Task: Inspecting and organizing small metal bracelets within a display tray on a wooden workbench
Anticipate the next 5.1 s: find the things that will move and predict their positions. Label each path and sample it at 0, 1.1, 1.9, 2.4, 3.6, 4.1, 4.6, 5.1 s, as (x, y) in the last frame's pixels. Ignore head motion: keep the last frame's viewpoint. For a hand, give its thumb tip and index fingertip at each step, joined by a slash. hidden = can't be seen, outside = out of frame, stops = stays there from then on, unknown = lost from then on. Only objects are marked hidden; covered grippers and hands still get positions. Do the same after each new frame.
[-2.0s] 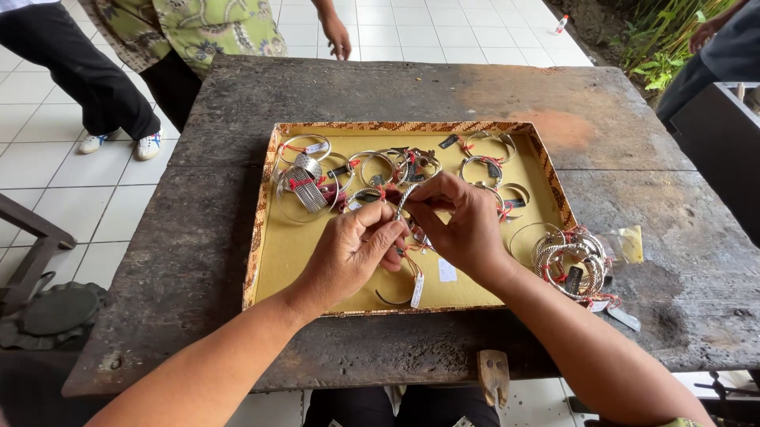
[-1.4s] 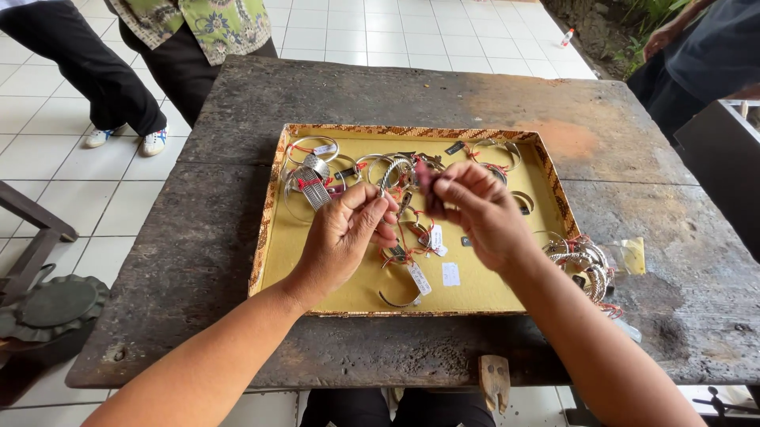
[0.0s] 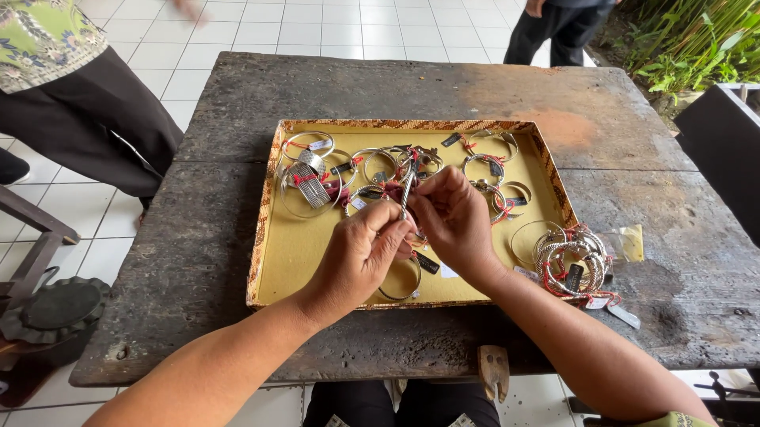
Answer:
twisted silver bracelet: (407, 190) (399, 187) (385, 172) (409, 195) (409, 194) (402, 192) (402, 189) (407, 194)
small maroon polishing cloth: (398, 193) hidden (420, 169) (399, 195) (397, 192) hidden hidden hidden
left hand: (408, 223)/(412, 237) (396, 210)/(405, 223) (380, 197)/(393, 208) (412, 227)/(417, 239) (410, 226)/(413, 237) (402, 221)/(406, 233) (397, 217)/(403, 225) (396, 216)/(405, 223)
right hand: (410, 198)/(417, 193) (404, 201)/(408, 198) (426, 178)/(435, 170) (412, 198)/(421, 192) (411, 198)/(417, 195) (403, 206)/(402, 203) (402, 207)/(404, 205) (407, 204)/(409, 203)

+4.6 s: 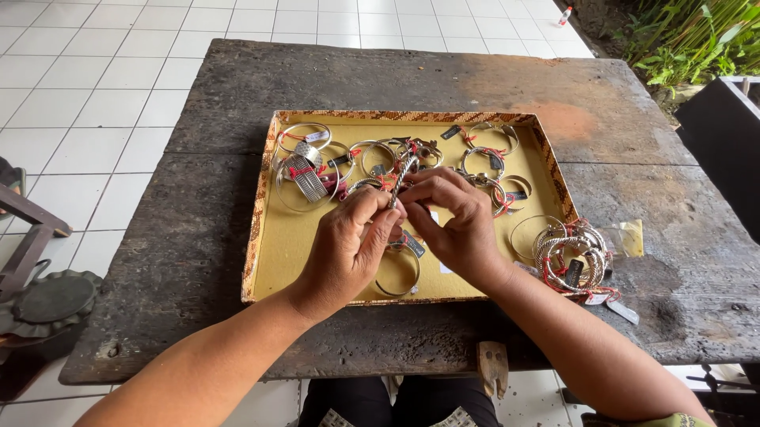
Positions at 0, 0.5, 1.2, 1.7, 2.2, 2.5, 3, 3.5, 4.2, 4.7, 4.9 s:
twisted silver bracelet: (401, 183) (406, 188) (392, 172) (406, 187) (385, 164) (400, 189) (409, 194) (407, 200) (412, 194) (400, 212) (407, 214)
small maroon polishing cloth: hidden hidden (397, 184) (398, 191) (422, 161) (414, 179) (421, 180) (428, 177) (438, 174) (398, 209) (403, 196)
left hand: (396, 212)/(401, 219) (394, 211)/(404, 217) (381, 194)/(395, 208) (404, 216)/(407, 227) (375, 191)/(387, 202) (397, 215)/(408, 229) (399, 213)/(414, 225) (395, 205)/(408, 223) (396, 214)/(402, 229) (402, 214)/(406, 218) (399, 212)/(401, 218)
right hand: (401, 201)/(403, 199) (405, 197)/(407, 197) (389, 200)/(396, 196) (410, 191)/(416, 186) (423, 169)/(432, 155) (407, 189)/(413, 184) (420, 180)/(427, 181) (422, 182)/(417, 193) (436, 178)/(450, 171) (394, 217)/(405, 206) (404, 204)/(412, 196)

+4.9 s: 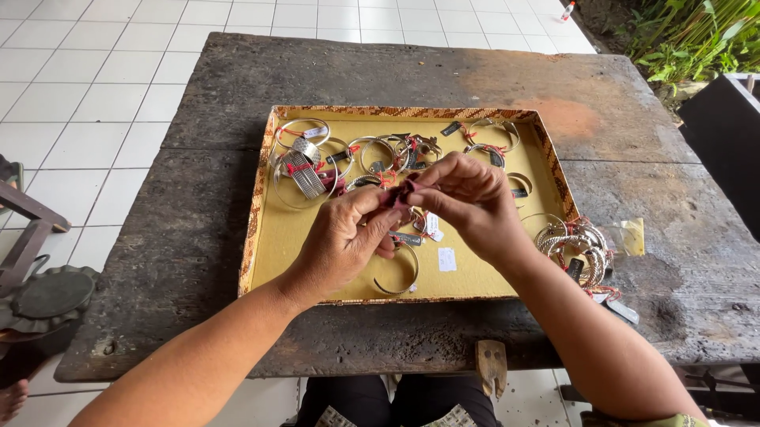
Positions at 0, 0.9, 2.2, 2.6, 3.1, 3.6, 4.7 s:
twisted silver bracelet: (407, 213) (412, 212) (409, 202) (403, 212) (412, 190) (409, 202) (423, 162)
small maroon polishing cloth: (404, 195) (415, 182) (436, 154) (404, 198) (419, 174) (412, 185) (435, 155)
left hand: (399, 211)/(401, 217) (392, 204)/(402, 213) (380, 186)/(393, 198) (385, 194)/(393, 209) (387, 190)/(401, 193) (388, 201)/(399, 212) (395, 198)/(394, 182)
right hand: (404, 203)/(412, 195) (424, 185)/(427, 178) (457, 142)/(430, 158) (416, 199)/(408, 192) (427, 172)/(422, 173) (420, 189)/(415, 183) (444, 156)/(432, 162)

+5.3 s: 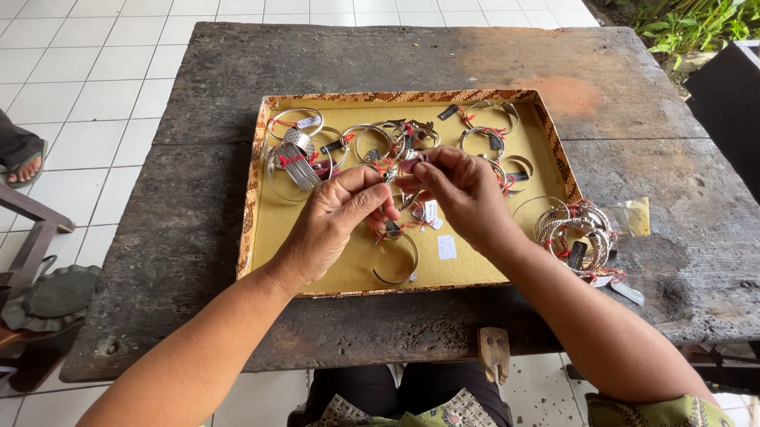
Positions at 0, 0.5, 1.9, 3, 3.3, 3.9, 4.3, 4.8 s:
twisted silver bracelet: (401, 172) (399, 165) (381, 169) (397, 202) (403, 206) (397, 207) (404, 210) (396, 203)
small maroon polishing cloth: (412, 165) (412, 162) (430, 162) (416, 186) (411, 194) (414, 189) (415, 186) hidden
left hand: (387, 184)/(393, 200) (368, 173)/(378, 190) (346, 161)/(362, 174) (384, 187)/(390, 206) (383, 185)/(389, 204) (389, 191)/(390, 203) (387, 188)/(393, 197) (376, 181)/(382, 184)
right hand: (411, 167)/(405, 170) (420, 164)/(417, 161) (403, 186)/(410, 166) (407, 187)/(412, 189) (416, 167)/(408, 202) (401, 198)/(403, 189) (414, 165)/(393, 197) (409, 181)/(403, 209)

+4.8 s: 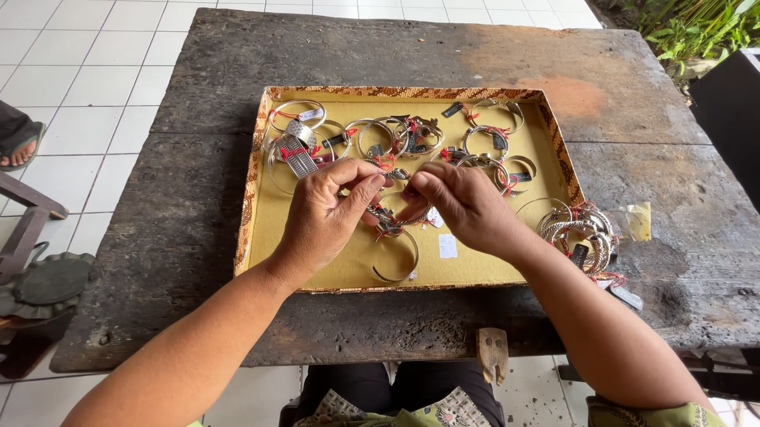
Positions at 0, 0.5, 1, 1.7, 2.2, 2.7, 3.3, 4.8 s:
twisted silver bracelet: (399, 199) (400, 200) (400, 211) (398, 207) (391, 199) (408, 199) (416, 192) (419, 202)
small maroon polishing cloth: hidden hidden hidden (417, 183) (399, 188) (419, 182) hidden (426, 187)
left hand: (380, 176)/(386, 180) (390, 178)/(395, 185) (391, 186)/(397, 190) (388, 181)/(396, 179) (383, 173)/(389, 170) (389, 183)/(399, 177) (401, 196)/(411, 188) (415, 211)/(423, 210)
right hand: (414, 178)/(406, 205) (403, 186)/(395, 155) (407, 191)/(419, 195) (418, 167)/(411, 210) (394, 184)/(380, 185) (421, 165)/(415, 195) (421, 178)/(423, 173) (424, 199)/(411, 167)

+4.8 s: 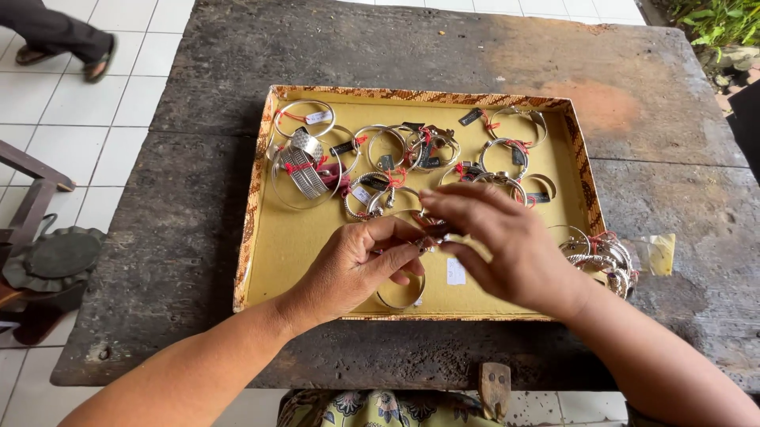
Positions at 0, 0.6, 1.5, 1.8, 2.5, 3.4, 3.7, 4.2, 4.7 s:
twisted silver bracelet: (429, 241) (428, 238) (426, 235) (426, 223) (431, 241) (422, 252) (435, 242) (427, 256) (440, 230)
small maroon polishing cloth: (437, 228) (420, 247) (440, 214) (459, 198) hidden hidden hidden hidden hidden
left hand: (424, 249)/(432, 246) (422, 259)/(425, 260) (421, 256)/(424, 246) (417, 248)/(423, 238) (421, 259)/(425, 261) (420, 260)/(436, 267) (427, 276)/(420, 279) (423, 266)/(420, 277) (421, 258)/(437, 264)
right hand: (434, 239)/(422, 205) (420, 269)/(406, 224) (443, 219)/(424, 203) (457, 206)/(437, 169) (438, 230)/(440, 225) (452, 266)/(426, 233) (442, 223)/(424, 215) (432, 240)/(414, 237) (446, 223)/(428, 227)

